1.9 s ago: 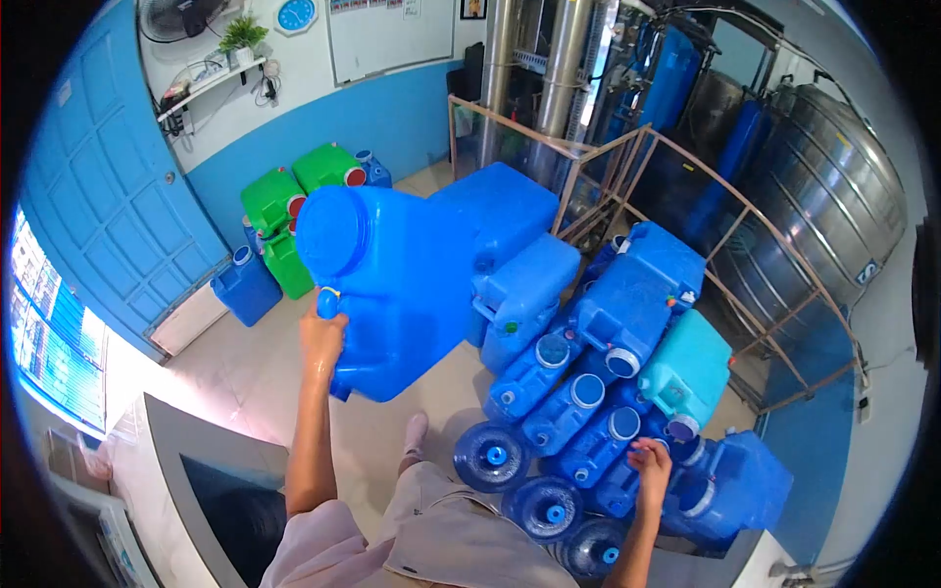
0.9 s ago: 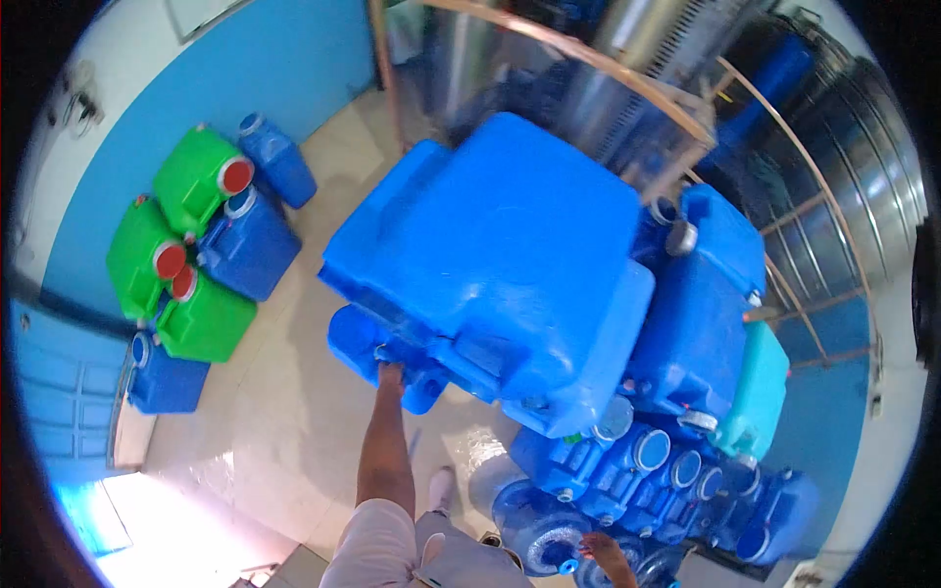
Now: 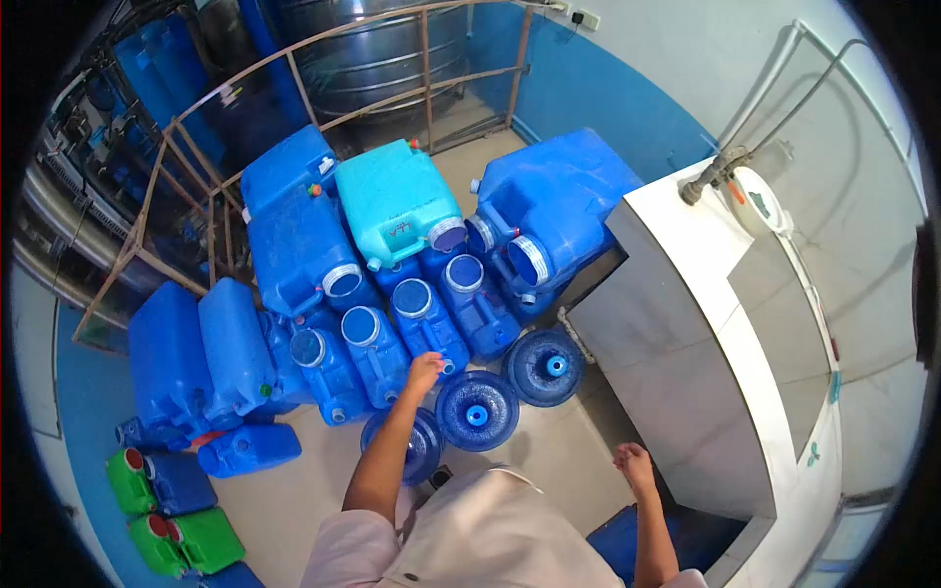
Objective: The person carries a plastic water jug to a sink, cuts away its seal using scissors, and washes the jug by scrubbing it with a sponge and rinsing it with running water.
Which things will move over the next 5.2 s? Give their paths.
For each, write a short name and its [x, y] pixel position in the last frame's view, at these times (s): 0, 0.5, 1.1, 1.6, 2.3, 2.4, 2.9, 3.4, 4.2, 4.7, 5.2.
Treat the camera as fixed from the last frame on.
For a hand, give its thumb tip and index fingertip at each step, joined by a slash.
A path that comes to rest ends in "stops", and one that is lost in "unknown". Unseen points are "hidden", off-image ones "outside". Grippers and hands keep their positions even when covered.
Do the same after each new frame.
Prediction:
blue plastic water jug: [376, 356] [376, 356] [374, 346] [423, 285] [836, 368] [813, 379] [805, 408] [786, 403] [787, 402] [782, 402] [779, 402]
teal-handled scissors: hidden hidden hidden [837, 463] [834, 457] [833, 457] [837, 457] [863, 393] [861, 391] stops
small blue screw cap: hidden hidden [385, 391] [287, 531] [851, 325] [826, 336] hidden hidden [804, 370] [812, 357] [821, 342]
large round blue lid: [360, 325] [360, 325] [352, 312] [328, 87] [863, 395] [841, 402] [830, 438] [815, 438] stops
small plastic seal band: hidden hidden hidden hidden hidden hidden hidden hidden [804, 370] [812, 357] [822, 341]
large plastic seal ring: [360, 326] [360, 326] [352, 313] [367, 79] [867, 399] [845, 405] [834, 438] [817, 438] [818, 437] [815, 435] [809, 437]
left hand: [438, 361]/[442, 356] [396, 384]/[397, 379] [375, 354]/[372, 357] [276, 361]/[286, 295] [849, 365]/[857, 355] [828, 376]/[834, 366] [820, 411]/[826, 400] [799, 364]/[794, 357] [808, 380]/[796, 375] [790, 375]/[797, 363] [826, 353]/[816, 354]
right hand: [622, 449]/[615, 446] [598, 427]/[591, 428] [584, 419]/[582, 422] [683, 402]/[674, 396] [813, 451]/[807, 461] [807, 457]/[805, 463] [810, 462]/[806, 470] [822, 389]/[821, 390] stops

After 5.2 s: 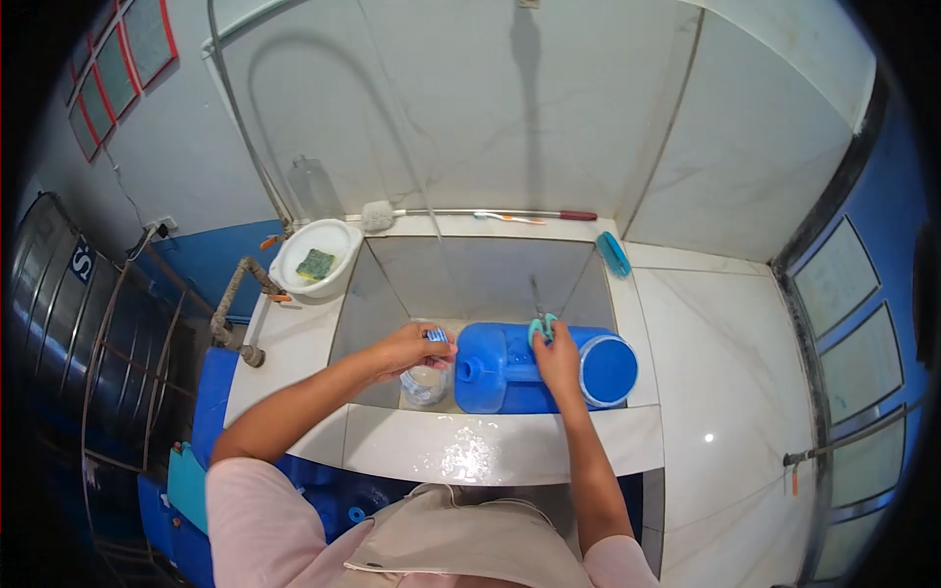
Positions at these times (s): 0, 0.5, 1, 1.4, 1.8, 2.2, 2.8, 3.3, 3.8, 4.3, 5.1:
blue plastic water jug: [535, 369] [534, 371] [534, 371] [534, 371] [534, 371] [534, 371] [534, 371] [534, 371] [534, 371] [529, 373] [433, 369]
teal-handled scissors: [541, 320] [387, 376] [349, 366] [327, 327] [293, 313] [279, 307] [294, 286] [322, 266] [364, 258] [636, 353] [369, 305]
small blue screw cap: [435, 337] [400, 328] [386, 328] [378, 347] [363, 328] [354, 323] [354, 320] [351, 315] [328, 343] [307, 356] [307, 356]
large round blue lid: [607, 370] [605, 372] [605, 372] [605, 372] [605, 372] [605, 372] [605, 372] [605, 372] [605, 372] [598, 371] [444, 370]
small plastic seal band: [435, 335] [395, 325] [387, 327] [376, 326] [363, 325] [358, 322] [351, 317] [373, 308] [393, 285] hidden hidden
large plastic seal ring: [604, 372] [601, 373] [601, 373] [601, 373] [601, 373] [601, 373] [601, 373] [601, 373] [601, 373] [594, 372] [450, 372]
left hand: [455, 340]/[451, 350] [407, 335]/[404, 329] [399, 343]/[396, 332] [390, 354]/[387, 341] [366, 342]/[361, 332] [361, 338]/[355, 325] [359, 331]/[352, 321] [349, 314]/[352, 316] [329, 330]/[326, 334] [407, 321]/[410, 313] [442, 405]/[418, 388]
right hand: [536, 332]/[549, 328] [441, 366]/[427, 399] [412, 365]/[401, 394] [395, 348]/[401, 333] [374, 343]/[375, 326] [365, 337]/[365, 321] [362, 317]/[366, 307] [386, 290]/[393, 277] [419, 281]/[427, 268] [639, 352]/[633, 350] [385, 319]/[399, 324]

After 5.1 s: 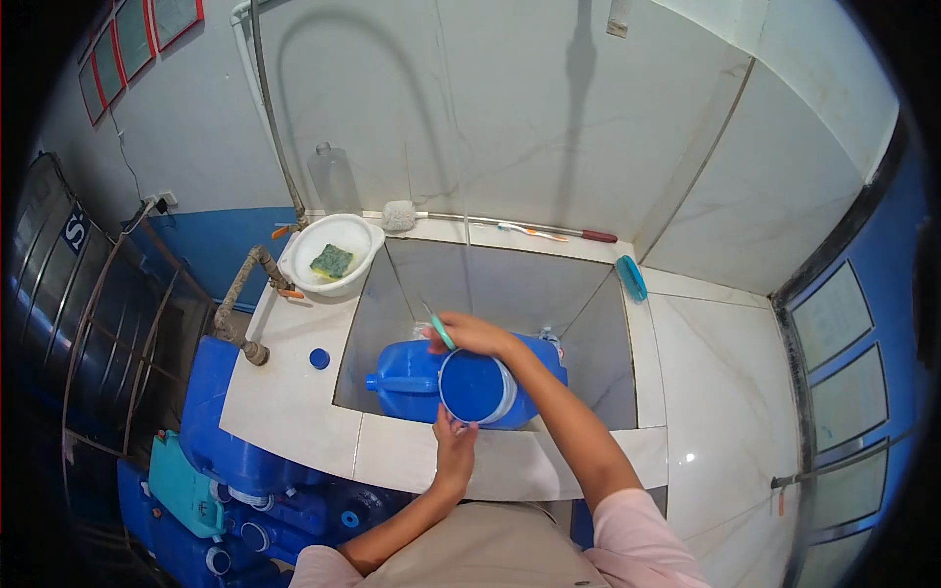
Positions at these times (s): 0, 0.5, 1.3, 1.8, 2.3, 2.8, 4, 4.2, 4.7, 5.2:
blue plastic water jug: [459, 382] [435, 382] [446, 382] stops
teal-handled scissors: [440, 326] [521, 326] [440, 333] [505, 395] [621, 374] [578, 357] [655, 338] stops
large round blue lid: [473, 385] [465, 385] [406, 383] [476, 369] [524, 371] [545, 357] [391, 275] [425, 275] [410, 309] [395, 317]
green and yellow sponge: [331, 262] [331, 262] [331, 262] [331, 262] [331, 262] [331, 262] [331, 262] [331, 262] [331, 262] [415, 264]
large plastic seal ring: [478, 387] [468, 386] [405, 379] [474, 363] [520, 354] [545, 349] hidden hidden hidden hidden
left hand: [472, 422]/[444, 402] [460, 372]/[434, 357] [384, 369]/[380, 362] [469, 347]/[465, 333] [534, 364]/[522, 344] [563, 369]/[558, 350] [381, 281]/[374, 272] [420, 261]/[419, 260] [390, 284]/[395, 286] [378, 297]/[381, 293]
right hand: [423, 331]/[432, 336] [507, 324]/[501, 313] [426, 326]/[429, 325] [514, 386]/[496, 422] [607, 374]/[593, 388] [586, 369]/[589, 352] [490, 240]/[486, 245] [448, 213]/[444, 221] [351, 236]/[361, 242] [420, 278]/[412, 256]

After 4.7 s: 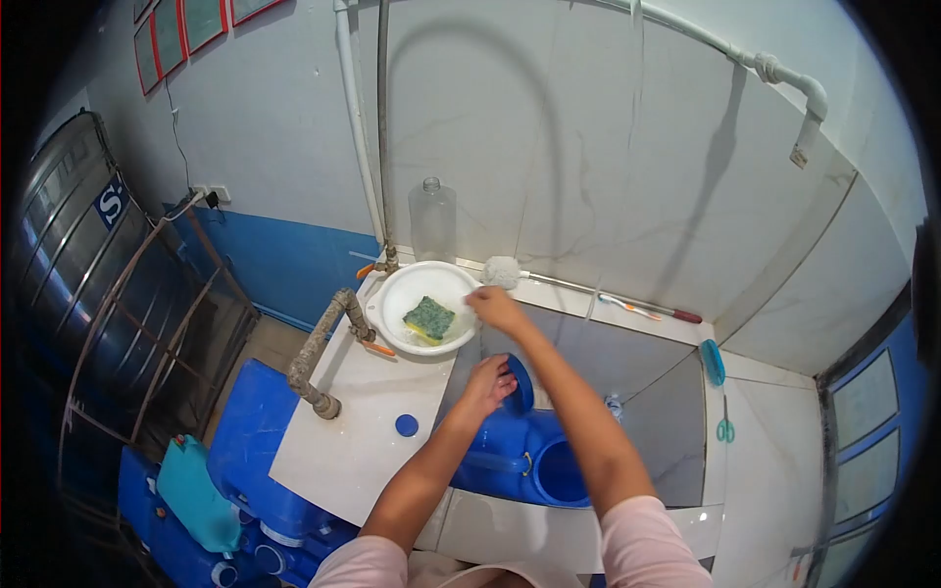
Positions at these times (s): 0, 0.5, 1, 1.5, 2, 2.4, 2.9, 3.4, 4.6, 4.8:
blue plastic water jug: [518, 457] [518, 457] [579, 449] [600, 453] [626, 466] [626, 466] [554, 472] [588, 450] [563, 409] [565, 405]
large round blue lid: [516, 385] [500, 392] [508, 385] [490, 399] [562, 370] [557, 391] [397, 410] stops
green and yellow sponge: [429, 319] [538, 344] [644, 414] [698, 423] [643, 363] [532, 379] [577, 372] [612, 365] [564, 377] [548, 450]
left hand: [502, 358]/[506, 360] [483, 369]/[485, 363] [509, 400]/[510, 398] [499, 412]/[496, 412] [563, 346]/[567, 353] [518, 367]/[538, 371] [362, 389]/[356, 391] [539, 439]/[533, 420] [489, 394]/[480, 415] [490, 394]/[480, 414]
right hand: [463, 298]/[471, 305] [542, 360]/[534, 334] [652, 425]/[644, 408] [699, 435]/[698, 415] [637, 379]/[644, 358] [533, 394]/[539, 370] [543, 466]/[535, 453] [611, 382]/[601, 371] [558, 402]/[558, 389] [549, 452]/[548, 440]

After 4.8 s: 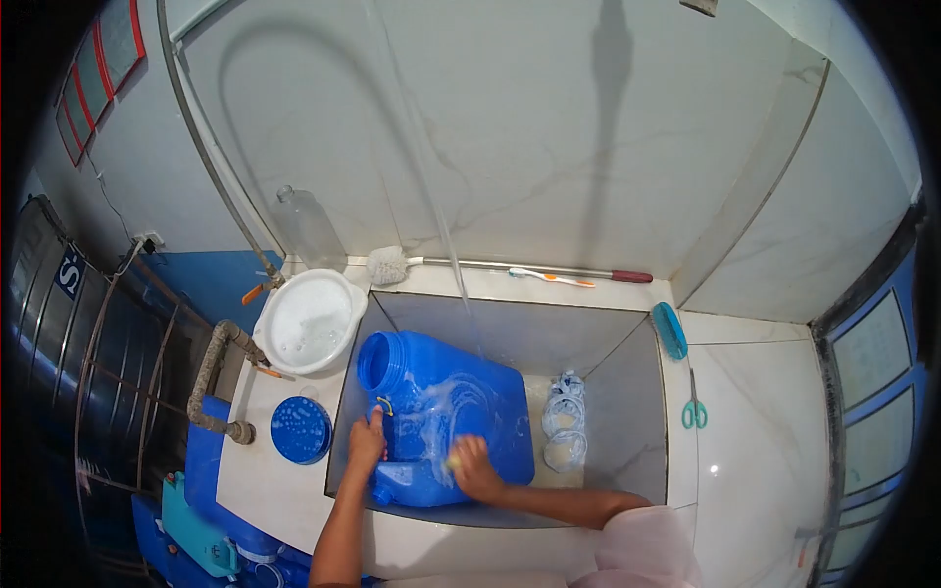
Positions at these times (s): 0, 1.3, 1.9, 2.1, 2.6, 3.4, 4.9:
blue plastic water jug: [444, 419] [545, 417] [538, 458] [520, 452] [472, 425] [503, 453] [527, 586]
green and yellow sponge: [454, 462] hidden [553, 372] [534, 354] [461, 427] [541, 355] hidden
left hand: [378, 406]/[379, 425] [551, 396]/[547, 370] [497, 427]/[488, 392] [476, 437]/[467, 406] [391, 392]/[389, 389] [474, 401]/[445, 373] [533, 555]/[537, 538]
right hand: [457, 463]/[452, 451] [577, 400]/[554, 405] [574, 372]/[574, 363] [545, 360]/[534, 356] [461, 444]/[478, 415] [547, 383]/[533, 362] [585, 510]/[581, 501]

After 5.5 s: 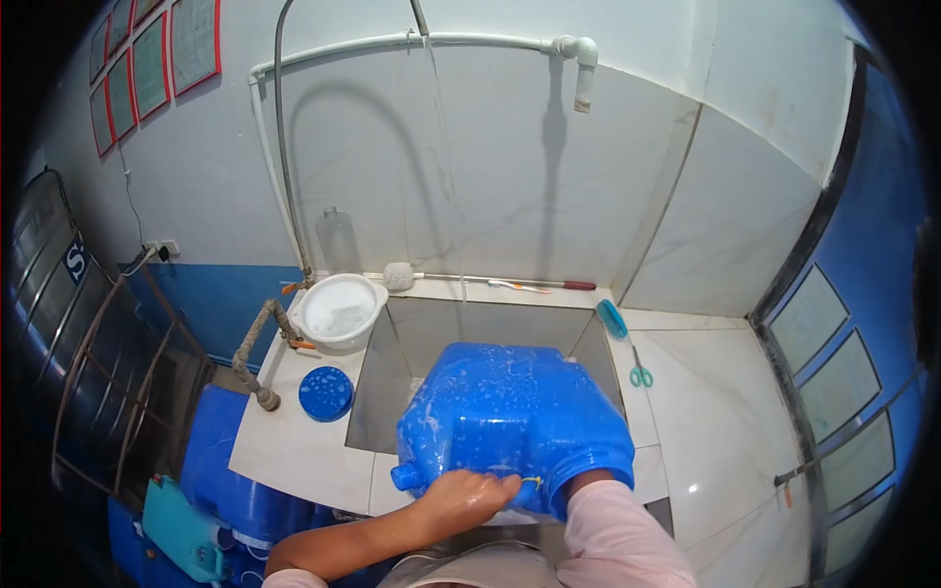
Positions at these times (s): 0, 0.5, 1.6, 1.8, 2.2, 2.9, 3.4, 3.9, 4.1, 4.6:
blue plastic water jug: [512, 426] [508, 414] [507, 410] [495, 404] [465, 383] [455, 365] [478, 351] [474, 352] [471, 355] [445, 377]
green and yellow sponge: hidden hidden hidden hidden [363, 308] [333, 316] stops
left hand: [500, 493]/[501, 489] [521, 448]/[521, 442] [511, 449]/[510, 444] [495, 420]/[493, 409] [460, 381]/[452, 363] [437, 350]/[425, 341] [479, 320]/[473, 306] [470, 323]/[463, 304] [466, 329]/[456, 317] [417, 361]/[413, 378]
right hand: [509, 432]/[504, 422] [556, 423]/[551, 416] [551, 455]/[544, 455] [558, 428]/[553, 430] [383, 297]/[379, 295] [457, 280]/[455, 285] [455, 275]/[452, 279] [456, 275]/[453, 280] [455, 273]/[453, 278] [460, 275]/[461, 281]

